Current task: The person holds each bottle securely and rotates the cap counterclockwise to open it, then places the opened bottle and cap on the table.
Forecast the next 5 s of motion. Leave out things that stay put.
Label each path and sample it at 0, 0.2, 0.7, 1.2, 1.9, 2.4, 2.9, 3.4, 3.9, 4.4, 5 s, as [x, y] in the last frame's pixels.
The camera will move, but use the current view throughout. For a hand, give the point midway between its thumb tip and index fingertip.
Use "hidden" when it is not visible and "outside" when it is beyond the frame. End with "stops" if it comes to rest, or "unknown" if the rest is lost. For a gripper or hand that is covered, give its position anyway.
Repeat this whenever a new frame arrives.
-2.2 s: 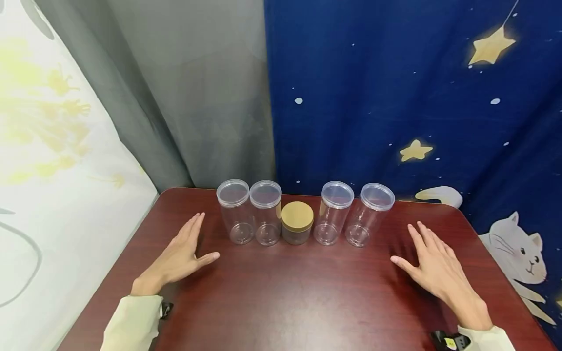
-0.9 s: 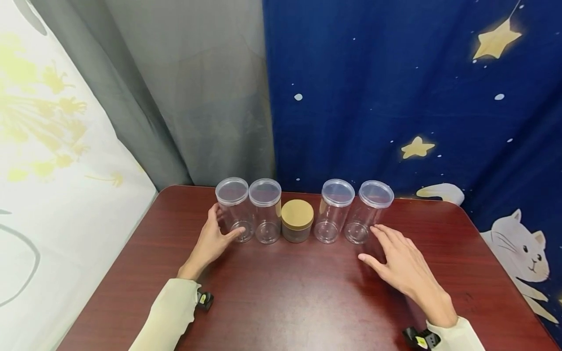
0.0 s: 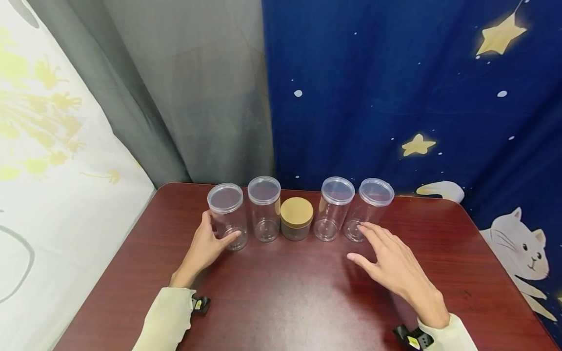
tall clear plastic jar: [230, 219] [231, 227] [255, 241] [273, 240] [284, 240] [285, 239] [286, 241] stops
clear plastic screw lid: [225, 197] [230, 204] [262, 218] [284, 223] [296, 223] [297, 225] [299, 229] [307, 230] stops
left hand: [223, 223] [224, 229] [247, 242] [266, 240] [278, 239] [279, 238] [280, 241] [283, 242] stops
right hand: [350, 242] [346, 242] [335, 242] [329, 239] [318, 233] [310, 231] [301, 234] [303, 230] [297, 233] [297, 234] [296, 237]

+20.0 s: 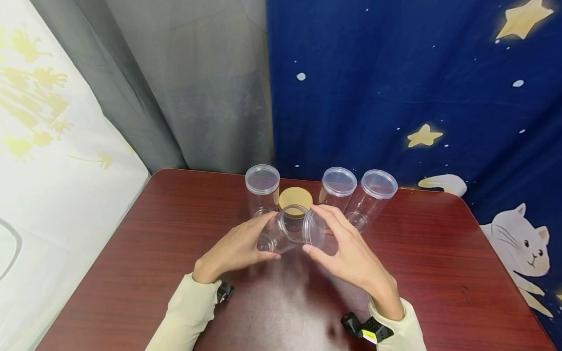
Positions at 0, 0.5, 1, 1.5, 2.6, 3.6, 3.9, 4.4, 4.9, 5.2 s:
tall clear plastic jar: [280, 232] [273, 230] [261, 226] [251, 223] [229, 214] [215, 204] [213, 201] stops
clear plastic screw lid: [314, 229] [314, 229] [314, 229] [314, 229] [315, 229] [319, 235] [321, 236] [323, 238] stops
left hand: [275, 236] [266, 233] [256, 229] [246, 225] [224, 219] [210, 207] [208, 204] [204, 198] [196, 190] [191, 182]
right hand: [302, 228] [303, 228] [304, 229] [305, 229] [305, 230] [305, 235] [306, 236] [309, 237] stops

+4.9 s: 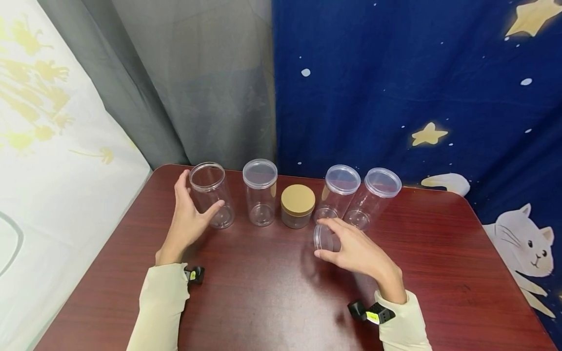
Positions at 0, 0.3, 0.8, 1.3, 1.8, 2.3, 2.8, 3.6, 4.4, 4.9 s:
clear plastic screw lid: [326, 238] [326, 240] [326, 241] [326, 240] [326, 240] [325, 242] [324, 243] [322, 246] [324, 249] [328, 251]
left hand: [198, 186] [194, 178] [214, 185] [235, 192] [240, 193] [244, 196] [247, 198] [250, 198] [248, 199] [252, 203]
right hand: [312, 238] [312, 238] [313, 239] [314, 240] [315, 240] [316, 242] [316, 245] [316, 247] [319, 246] [322, 249]

